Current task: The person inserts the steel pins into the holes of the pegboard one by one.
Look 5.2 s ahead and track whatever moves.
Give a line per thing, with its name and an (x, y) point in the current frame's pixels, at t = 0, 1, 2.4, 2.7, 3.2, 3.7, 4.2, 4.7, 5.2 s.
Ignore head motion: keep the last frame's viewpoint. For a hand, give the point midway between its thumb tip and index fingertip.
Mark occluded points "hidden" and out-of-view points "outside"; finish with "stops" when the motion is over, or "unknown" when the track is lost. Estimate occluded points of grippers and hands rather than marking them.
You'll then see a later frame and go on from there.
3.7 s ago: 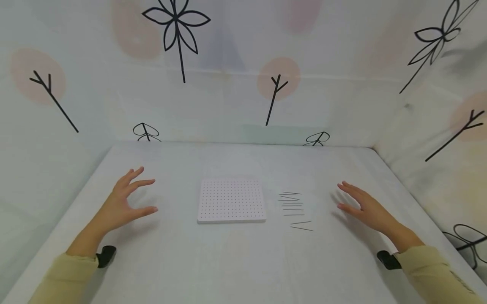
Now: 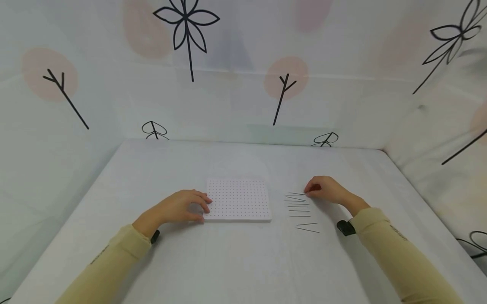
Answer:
thin steel pin: (298, 193) (297, 192) (294, 187) (295, 182) (291, 183) (284, 185) (277, 186) (271, 186) (265, 187)
right hand: (314, 194) (307, 192) (304, 189) (305, 184) (301, 185) (293, 186) (285, 186) (279, 186) (273, 187)

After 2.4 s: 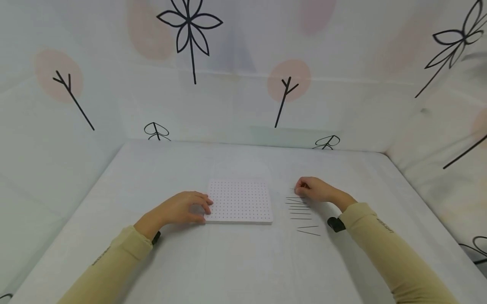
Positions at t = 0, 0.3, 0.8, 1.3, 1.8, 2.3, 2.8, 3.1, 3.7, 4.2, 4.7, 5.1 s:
thin steel pin: (295, 189) (296, 184) (292, 186) (286, 187) (278, 188) (272, 188) (266, 189) (262, 189) (252, 190) (243, 190) (237, 189) (237, 189)
right hand: (305, 191) (307, 187) (302, 188) (294, 188) (286, 188) (280, 189) (274, 189) (270, 189) (261, 191) (252, 188) (245, 187) (245, 187)

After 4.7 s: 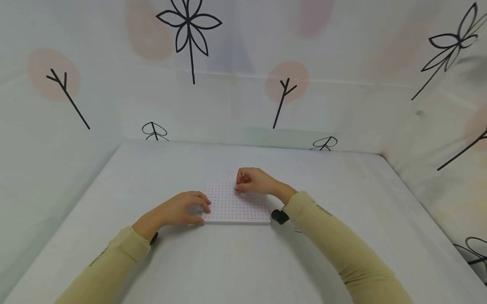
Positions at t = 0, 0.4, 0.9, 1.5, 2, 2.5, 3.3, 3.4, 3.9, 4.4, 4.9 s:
right hand: (244, 188) (244, 188) (246, 189) (245, 192) (244, 192) (249, 193) (265, 196) (267, 196) (277, 196) (288, 198) (296, 199)

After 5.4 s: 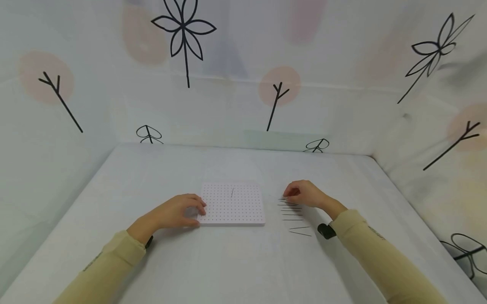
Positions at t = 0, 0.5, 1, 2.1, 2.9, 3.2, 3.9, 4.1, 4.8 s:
thin steel pin: (285, 198) (283, 198) (283, 199) (278, 191) (265, 194) (260, 195) (251, 196) (248, 196) (238, 194)
right hand: (293, 199) (290, 199) (291, 199) (285, 193) (274, 191) (270, 191) (260, 192) (258, 192) (248, 191)

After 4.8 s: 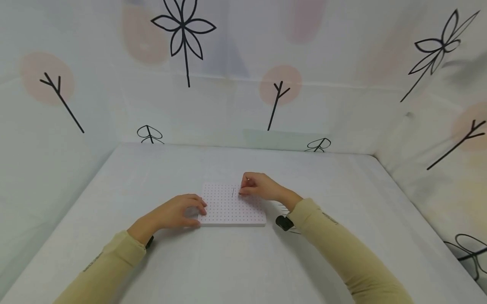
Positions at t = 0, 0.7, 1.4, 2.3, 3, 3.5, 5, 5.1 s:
right hand: (249, 191) (245, 194) (244, 195) (260, 192) (270, 195) (278, 197) (295, 203) (294, 204)

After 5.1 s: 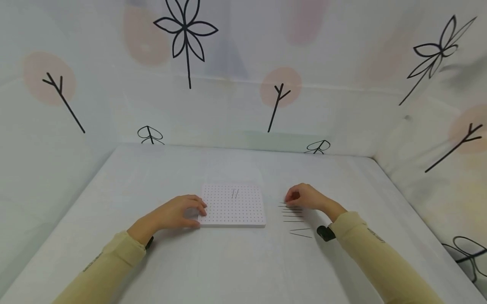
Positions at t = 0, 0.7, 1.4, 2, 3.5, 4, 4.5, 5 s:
thin steel pin: (288, 203) (286, 204) (285, 198) (278, 194) (258, 196) (250, 196) (245, 198) (242, 199)
right hand: (294, 205) (293, 207) (294, 201) (286, 195) (266, 193) (258, 194) (254, 196) (249, 198)

